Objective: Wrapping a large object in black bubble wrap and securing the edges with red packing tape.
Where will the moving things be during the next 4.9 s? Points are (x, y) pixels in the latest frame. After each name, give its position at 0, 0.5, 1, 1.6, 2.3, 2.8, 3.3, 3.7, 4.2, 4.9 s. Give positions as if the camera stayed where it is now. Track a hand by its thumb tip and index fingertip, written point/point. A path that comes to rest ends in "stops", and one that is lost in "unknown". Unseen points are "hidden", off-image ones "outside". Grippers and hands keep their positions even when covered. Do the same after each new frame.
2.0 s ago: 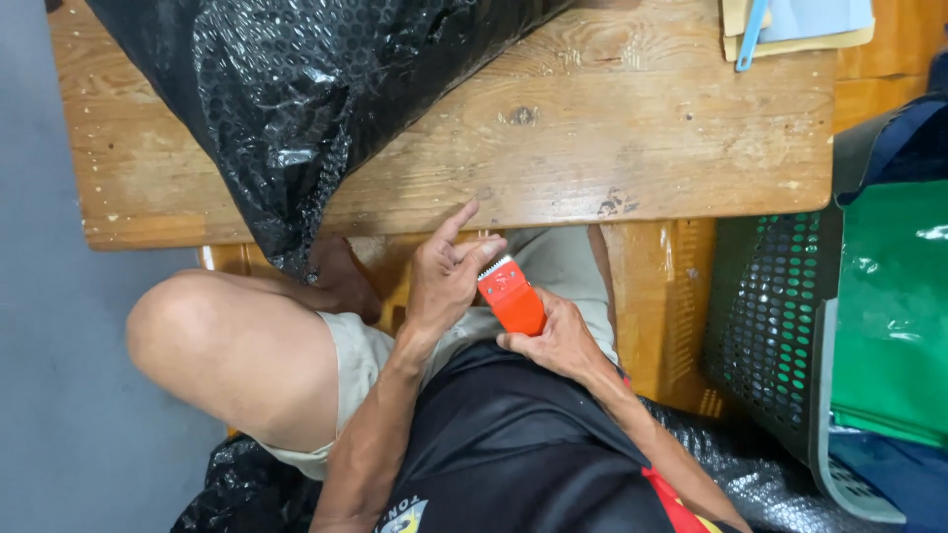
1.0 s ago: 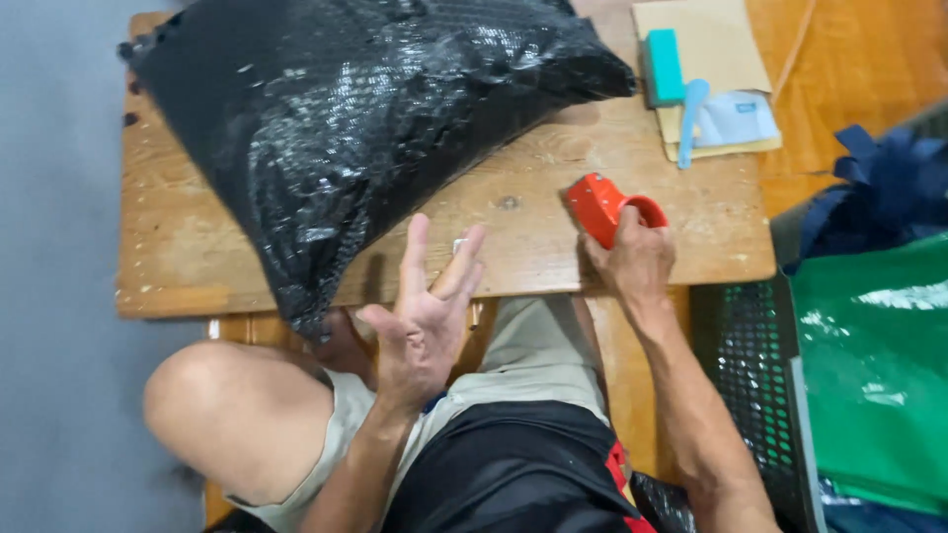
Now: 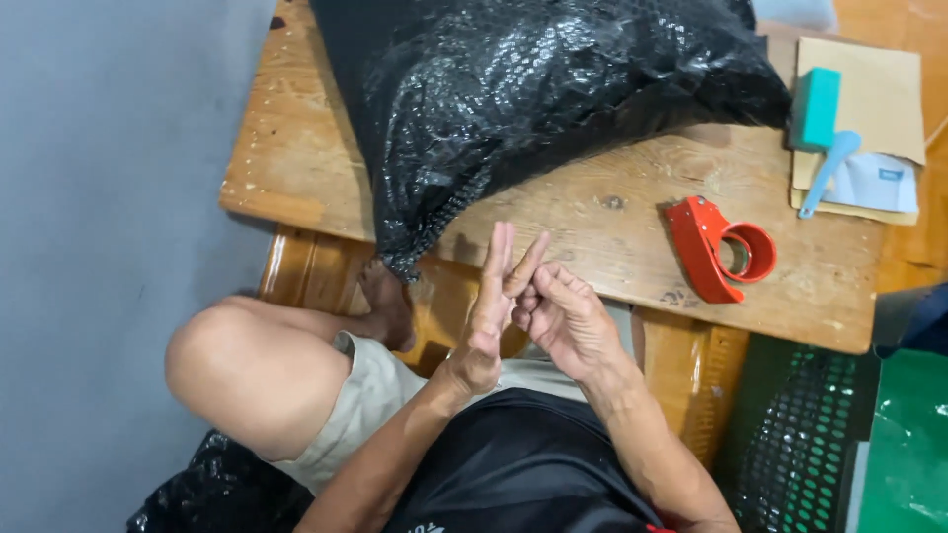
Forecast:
black bubble-wrapped package: (541, 67) (541, 67) (541, 67) (541, 67) (526, 40) (496, 26) stops
strip of clear tape: (532, 274) (511, 285) (518, 304) (527, 312) (487, 268) (384, 177) (384, 194) (386, 213) (379, 198) (380, 212)
left hand: (467, 357)/(498, 224) (469, 397)/(466, 234) (481, 407)/(481, 248) (474, 389)/(475, 245) (378, 200)/(360, 185) (362, 202)/(367, 200) (390, 228)/(364, 233) (383, 220)/(385, 223) (370, 208)/(355, 217) (361, 207)/(365, 191)
right hand: (541, 272)/(539, 280) (518, 296)/(521, 304) (531, 307)/(538, 319) (543, 314)/(544, 325) (492, 284)/(497, 275) (393, 190)/(394, 165) (388, 200)/(394, 171) (392, 200)/(396, 182) (381, 198)/(392, 169) (398, 217)/(398, 212)

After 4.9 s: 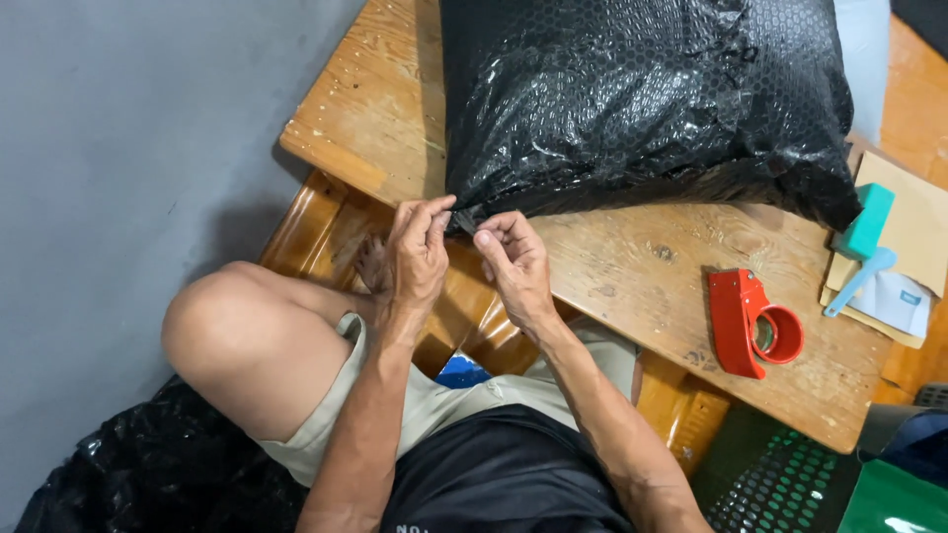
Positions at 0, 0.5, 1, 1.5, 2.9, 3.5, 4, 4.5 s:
black bubble-wrapped package: (640, 81) (642, 83) (645, 84) (651, 77) (637, 86) (638, 88) (617, 97) (611, 106)
left hand: (446, 213)/(457, 199) (452, 216)/(460, 205) (449, 219)/(457, 207) (449, 222)/(455, 211) (448, 233)/(455, 222) (451, 246)/(444, 227) (444, 245)/(432, 224) (442, 252)/(426, 234)
right hand: (480, 235)/(481, 229) (468, 230)/(469, 237) (468, 225)/(469, 233) (463, 224)/(486, 238) (466, 230)/(466, 210) (464, 232)/(469, 199) (466, 239)/(465, 216) (460, 234)/(461, 228)

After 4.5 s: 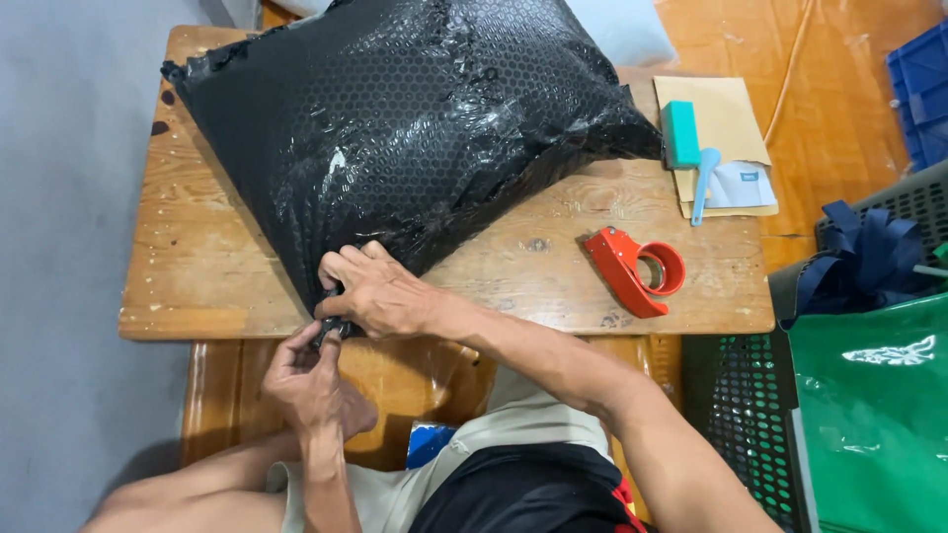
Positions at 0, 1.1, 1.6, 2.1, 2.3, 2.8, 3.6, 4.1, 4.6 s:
black bubble-wrapped package: (407, 130) (402, 143) (403, 133) (358, 153) (359, 171) (347, 152) (344, 155) (372, 178) (388, 49)
red tape dispenser: (634, 271) (634, 271) (634, 271) (634, 271) (619, 260) (646, 240) (688, 245) (721, 271) (721, 271)
left hand: (334, 336)/(311, 329) (337, 321)/(318, 311) (323, 316)/(311, 306) (154, 296)/(129, 279) (154, 304)/(144, 289) (154, 298)/(149, 288) (125, 296)/(114, 265) (145, 123)/(162, 165) outside
right hand: (334, 317)/(331, 311) (425, 255)/(421, 224) (652, 97)/(641, 96) (585, 192)/(586, 174) (586, 268)/(617, 229) (645, 261)/(645, 213) (649, 255)/(710, 202) (554, 82)/(517, 114) (680, 37)/(605, 38)

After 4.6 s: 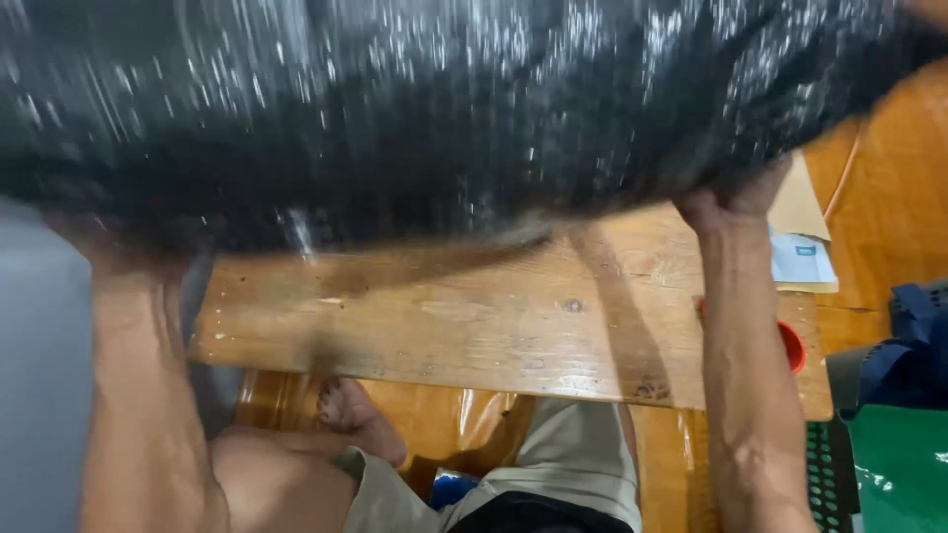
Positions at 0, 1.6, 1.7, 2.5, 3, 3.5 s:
black bubble-wrapped package: (444, 96) (438, 251) (433, 250) (605, 239) outside outside
left hand: (26, 175)/(79, 81) (329, 161)/(264, 131) (317, 221)/(260, 185) unknown
right hand: (739, 98)/(660, 94) (541, 157)/(588, 97) (557, 179)/(612, 121) (750, 329)/(829, 286) outside outside

